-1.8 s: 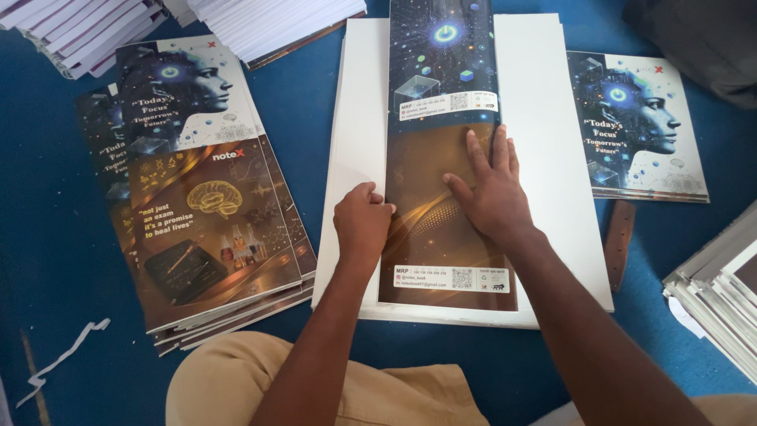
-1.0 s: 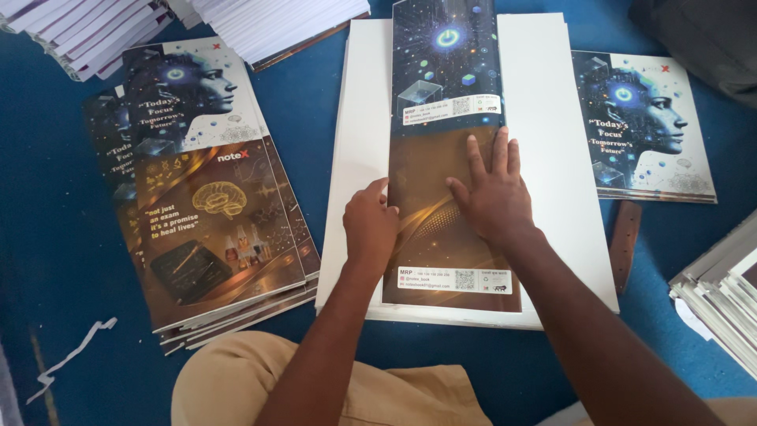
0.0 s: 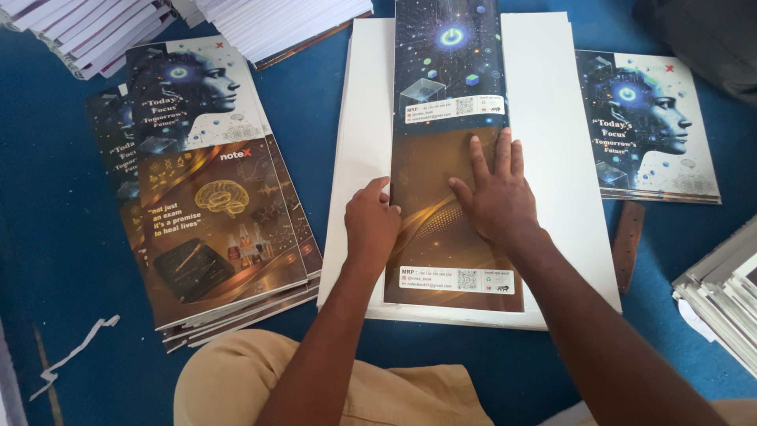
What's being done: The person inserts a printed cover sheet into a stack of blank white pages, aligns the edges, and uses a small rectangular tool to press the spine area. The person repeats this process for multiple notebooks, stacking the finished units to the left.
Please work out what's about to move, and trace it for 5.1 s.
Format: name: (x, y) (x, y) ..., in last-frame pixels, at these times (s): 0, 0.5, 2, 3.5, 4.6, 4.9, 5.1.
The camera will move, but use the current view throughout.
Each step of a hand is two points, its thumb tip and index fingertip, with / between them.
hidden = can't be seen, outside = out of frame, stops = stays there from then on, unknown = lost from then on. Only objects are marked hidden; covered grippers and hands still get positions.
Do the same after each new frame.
small brown rectangular creasing block: (628, 245) (628, 245) (628, 245) (628, 245) (630, 243) (652, 222) (642, 192)
left hand: (395, 210)/(387, 179) (397, 211)/(392, 173) (450, 175)/(429, 144) (441, 189)/(444, 135) (455, 176)/(443, 135) stops
right hand: (451, 179)/(476, 136) (451, 181)/(475, 138) (454, 185)/(473, 147) (574, 187)/(577, 184) (617, 242)/(632, 246) (637, 221)/(654, 223) (625, 198)/(644, 183)

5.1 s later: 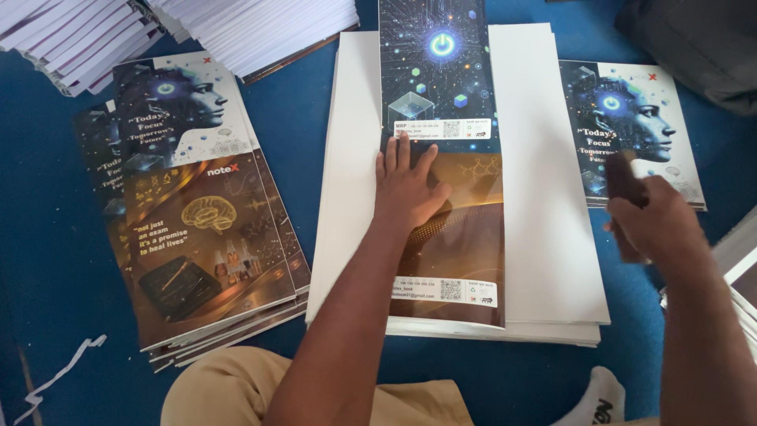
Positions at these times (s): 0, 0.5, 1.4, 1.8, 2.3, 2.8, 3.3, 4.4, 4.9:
small brown rectangular creasing block: (627, 206) (503, 189) (495, 201) (495, 196) (498, 165) (496, 154) (493, 141) (491, 109) (489, 98)
left hand: (444, 188)/(433, 146) (445, 187)/(431, 144) (448, 188)/(431, 144) (446, 189)/(432, 144) (446, 191)/(432, 143) (447, 194)/(431, 146) (460, 196)/(428, 147) stops
right hand: (613, 209)/(631, 194) (506, 200)/(496, 175) (507, 215)/(489, 195) (512, 208)/(486, 192) (511, 174)/(490, 163) (506, 160)/(487, 155) (502, 149)/(484, 141) (497, 122)/(485, 112) (495, 113)/(484, 103)

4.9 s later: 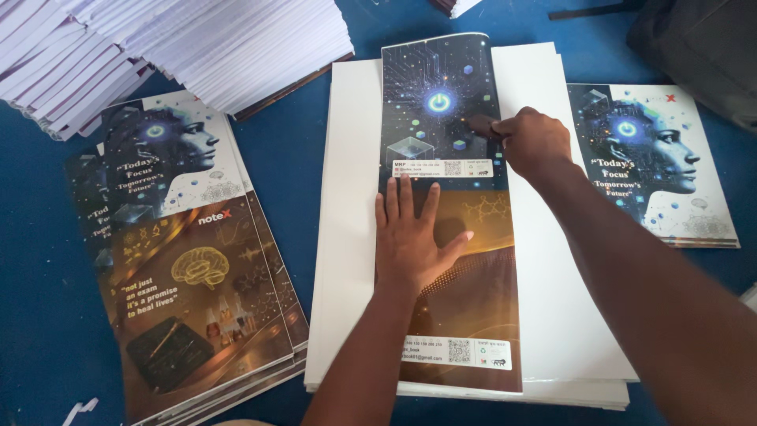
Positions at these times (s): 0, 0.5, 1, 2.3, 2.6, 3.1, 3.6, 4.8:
small brown rectangular creasing block: (500, 129) (499, 115) (499, 99) (496, 75) (496, 75) (493, 93) (497, 108) (504, 141)
right hand: (506, 138)/(494, 127) (507, 122)/(492, 115) (510, 105)/(493, 98) (509, 81)/(495, 71) (506, 83)/(497, 76) (493, 110)/(498, 90) (500, 122)/(499, 106) (522, 150)/(507, 138)

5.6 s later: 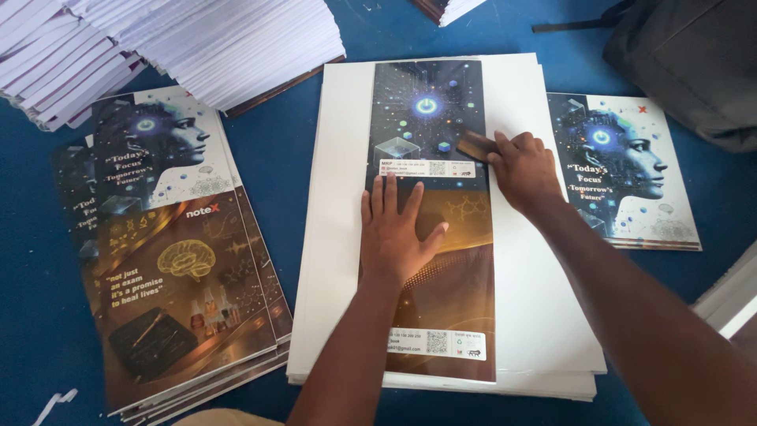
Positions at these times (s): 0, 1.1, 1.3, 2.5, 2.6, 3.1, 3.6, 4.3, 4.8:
small brown rectangular creasing block: (487, 150) (485, 183) (483, 190) (483, 226) (484, 226) (483, 235) (483, 251) (479, 275) (479, 296)
right hand: (492, 156)/(498, 134) (490, 188)/(494, 165) (489, 196)/(493, 172) (487, 233)/(488, 206) (487, 235)/(488, 208) (488, 243)/(488, 216) (489, 258)/(485, 230) (488, 281)/(479, 254) (488, 302)/(475, 276)

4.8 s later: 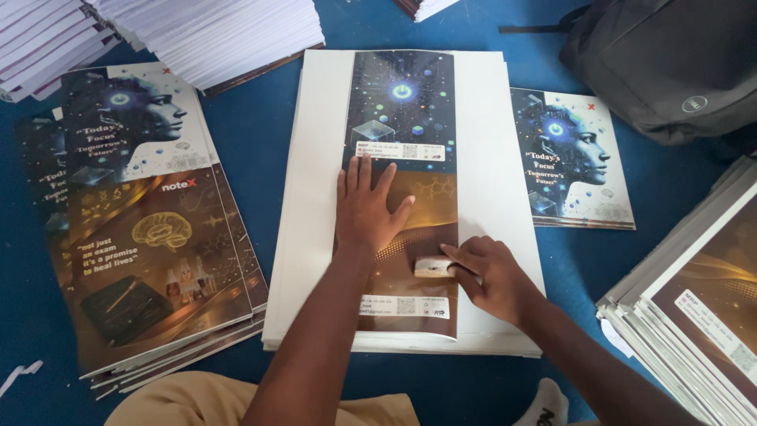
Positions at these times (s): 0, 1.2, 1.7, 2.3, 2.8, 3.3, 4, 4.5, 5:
small brown rectangular creasing block: (446, 267) (444, 307) (442, 323) (501, 256) (565, 283) (548, 280) hidden hidden hidden
left hand: (410, 200)/(391, 164) (411, 199)/(392, 164) (410, 201)/(392, 164) (409, 200)/(390, 164) (408, 199)/(390, 165) (407, 199)/(389, 165) (408, 200)/(387, 161) (442, 203)/(419, 168) (456, 213)/(433, 168)
right hand: (454, 272)/(442, 249) (452, 312)/(437, 293) (449, 329)/(437, 313) (503, 267)/(503, 252) (561, 277)/(570, 280) (544, 255)/(552, 258) (489, 251)/(502, 230) stops

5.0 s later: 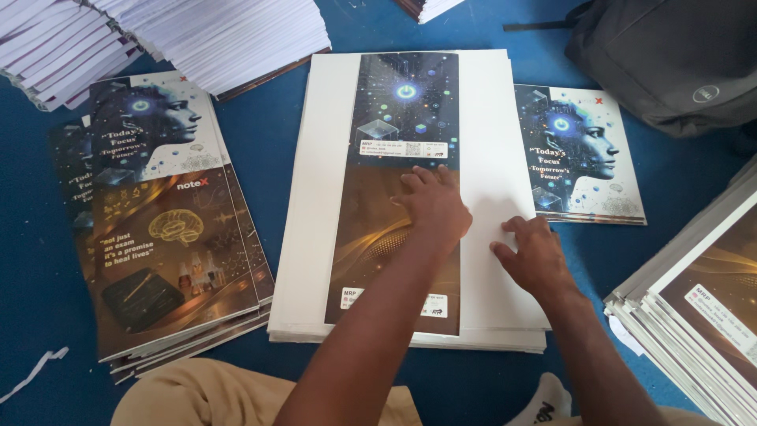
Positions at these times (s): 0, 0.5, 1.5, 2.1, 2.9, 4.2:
folded blue and brown printed cover sheet: (402, 169) (403, 165) (352, 163) (311, 171) (255, 226) (167, 195)
left hand: (460, 209)/(437, 166) (467, 191)/(430, 152) (362, 130)/(344, 90) (268, 161)/(269, 143) (209, 254)/(197, 232) (113, 225)/(105, 205)

